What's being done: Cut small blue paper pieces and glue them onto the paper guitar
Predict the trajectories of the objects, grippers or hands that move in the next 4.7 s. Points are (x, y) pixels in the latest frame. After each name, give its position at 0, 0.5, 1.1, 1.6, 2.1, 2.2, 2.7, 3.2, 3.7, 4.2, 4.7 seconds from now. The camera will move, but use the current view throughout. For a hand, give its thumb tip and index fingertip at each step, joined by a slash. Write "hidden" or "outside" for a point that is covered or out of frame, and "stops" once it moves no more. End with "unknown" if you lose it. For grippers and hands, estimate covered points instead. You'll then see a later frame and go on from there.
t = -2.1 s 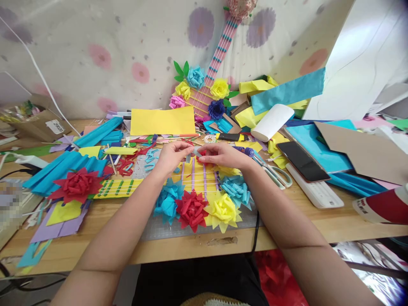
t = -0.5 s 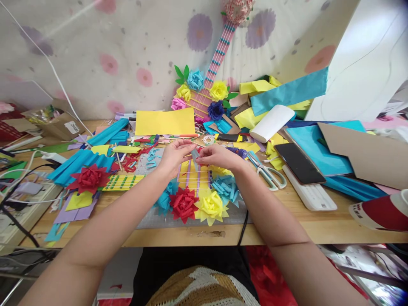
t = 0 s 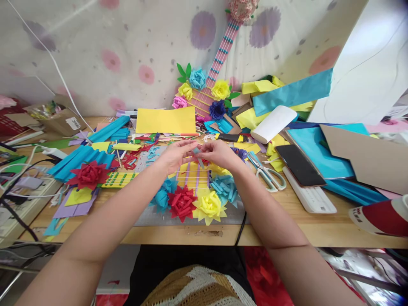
small light blue paper strip: (198, 155) (197, 155) (196, 155) (196, 155) (197, 154) (197, 154) (196, 153) (196, 154) (197, 153) (191, 150) (188, 151)
left hand: (200, 145)/(197, 144) (198, 153)/(193, 147) (198, 151)/(192, 146) (197, 150)/(191, 145) (198, 150)/(192, 145) (198, 150)/(193, 145) (199, 149)/(198, 145) (199, 151)/(195, 145) (200, 152)/(195, 144) (187, 149)/(179, 143) (185, 149)/(176, 143)
right hand: (194, 155)/(200, 158) (195, 161)/(200, 162) (196, 160)/(200, 163) (195, 160)/(200, 164) (197, 160)/(200, 164) (197, 159)/(201, 164) (198, 158)/(201, 162) (198, 159)/(200, 162) (197, 158)/(201, 161) (221, 146)/(224, 149) (264, 176)/(266, 171)

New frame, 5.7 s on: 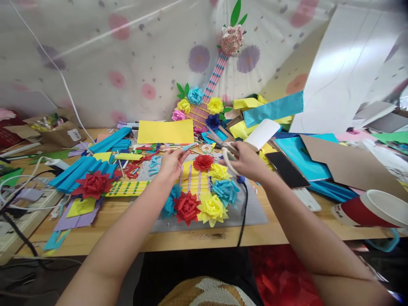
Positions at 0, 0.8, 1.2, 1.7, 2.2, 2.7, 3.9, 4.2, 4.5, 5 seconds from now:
small light blue paper strip: (186, 149) (178, 156) (178, 154) (176, 156) (181, 157) (185, 159) (176, 161) stops
white-handled scissors: (228, 153) (195, 158) (193, 158) (193, 153) (193, 145) (195, 146) (210, 155) (205, 158) (201, 159) (201, 158)
left hand: (184, 150)/(177, 149) (176, 155)/(172, 154) (176, 155)/(173, 154) (173, 153)/(169, 152) (187, 158)/(176, 156) (186, 156)/(176, 156) (177, 157)/(166, 151) (178, 160)/(169, 153) stops
right hand: (219, 160)/(229, 151) (188, 161)/(198, 172) (185, 159)/(195, 172) (184, 155)/(196, 165) (182, 159)/(189, 152) (188, 163)/(192, 154) (214, 161)/(218, 155) (211, 166)/(220, 162) (207, 168)/(216, 163) (207, 167)/(216, 163)

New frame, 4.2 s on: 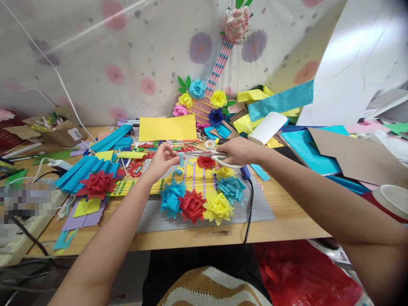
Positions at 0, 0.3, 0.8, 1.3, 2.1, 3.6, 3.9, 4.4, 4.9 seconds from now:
right hand: (216, 164)/(224, 159) (211, 166)/(220, 160) (211, 165)/(220, 160) (210, 166)/(218, 160) (212, 163)/(219, 159) (209, 168)/(219, 159) stops

